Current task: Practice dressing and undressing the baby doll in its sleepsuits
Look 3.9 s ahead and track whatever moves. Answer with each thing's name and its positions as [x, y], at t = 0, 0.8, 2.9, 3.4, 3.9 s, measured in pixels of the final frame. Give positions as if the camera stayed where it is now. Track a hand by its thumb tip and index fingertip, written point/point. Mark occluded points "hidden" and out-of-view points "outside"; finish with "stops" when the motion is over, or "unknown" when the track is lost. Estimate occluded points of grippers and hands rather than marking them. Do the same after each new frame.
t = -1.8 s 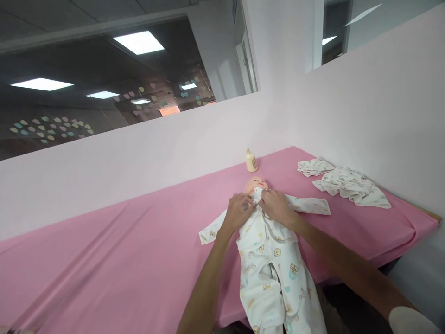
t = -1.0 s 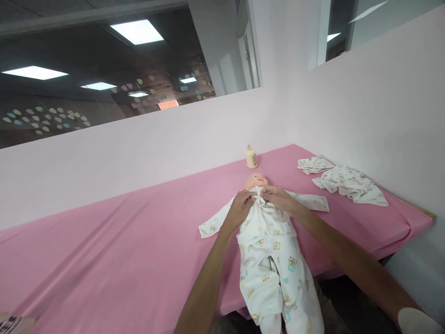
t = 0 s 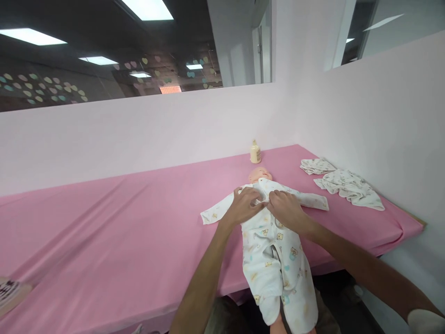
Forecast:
baby doll: [268, 224] [268, 224] [274, 206] [267, 215] [267, 208]
patterned baby top: [266, 212] [265, 214] [242, 214] [239, 216] [235, 218]
left hand: [266, 203]/[261, 205] [265, 206]/[261, 207] [219, 212]/[219, 210] unknown
right hand: [272, 202]/[272, 205] [268, 201]/[270, 206] [251, 190]/[246, 180] [242, 200]/[236, 190] [326, 195]/[334, 201]

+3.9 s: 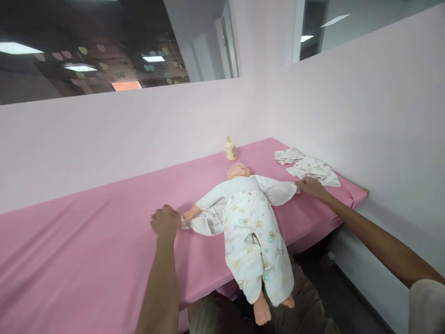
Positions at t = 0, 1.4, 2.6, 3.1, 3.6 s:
baby doll: [245, 206] [245, 206] [246, 203] [245, 199] [250, 189]
patterned baby top: [214, 218] [283, 198] [292, 193] [292, 193] [218, 212]
left hand: [174, 211]/[171, 210] [276, 191]/[279, 186] [233, 187]/[232, 194] [228, 196]/[231, 202] [211, 213]/[203, 210]
right hand: [297, 181]/[304, 186] [282, 182]/[282, 183] [260, 186]/[257, 192] [252, 183]/[246, 192] [261, 179]/[253, 183]

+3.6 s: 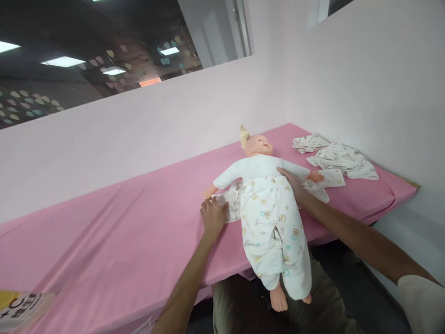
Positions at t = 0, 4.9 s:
patterned baby top: [232, 202] [181, 226]
patterned baby pants: [274, 230] [273, 251]
right hand: [276, 170]/[267, 175] [296, 262]/[291, 217]

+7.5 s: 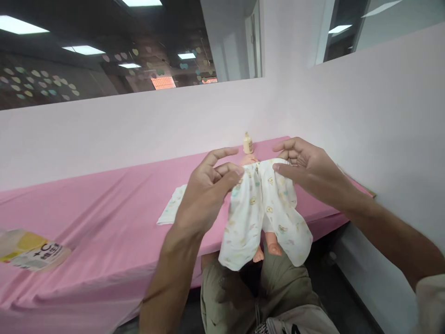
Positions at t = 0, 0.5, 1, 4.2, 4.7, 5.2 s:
patterned baby top: [174, 206] [174, 206] [174, 206] hidden [144, 201] [144, 201]
patterned baby pants: [264, 209] [276, 231] [272, 210] [179, 215] [149, 226] [129, 234]
white baby wrap shirt: [326, 170] [326, 170] [326, 170] [326, 170] [326, 170] [318, 167]
left hand: [243, 172]/[237, 155] [257, 186]/[262, 171] [281, 241]/[273, 215] unknown
right hand: [276, 164]/[273, 152] [268, 192]/[262, 166] [275, 150]/[271, 135] [301, 190]/[299, 192] [310, 181]/[309, 181] [320, 172]/[320, 169]

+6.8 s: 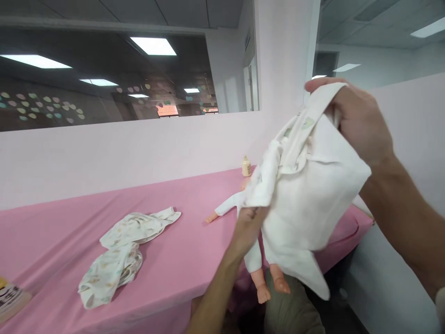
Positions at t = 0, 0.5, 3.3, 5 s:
baby doll: [245, 202] [245, 202] [260, 199] [245, 218]
white baby wrap shirt: [306, 186] [236, 261] [201, 245] hidden
left hand: [269, 206]/[271, 211] [191, 219]/[183, 243] [244, 220]/[241, 212] unknown
right hand: [320, 94]/[305, 92] [294, 219]/[289, 218] [268, 189]/[264, 201] [253, 208]/[244, 218]

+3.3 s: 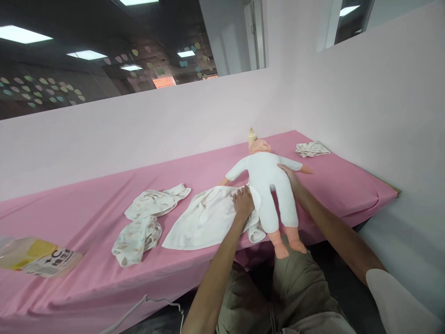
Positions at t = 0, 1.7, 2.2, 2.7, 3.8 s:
baby doll: [267, 173] [251, 193] [249, 199] [251, 201] hidden
white baby wrap shirt: [210, 218] hidden [219, 218] hidden [216, 210]
right hand: [275, 163]/[272, 176] [259, 183]/[250, 193] [256, 193]/[250, 197] [222, 195]/[217, 186] unknown

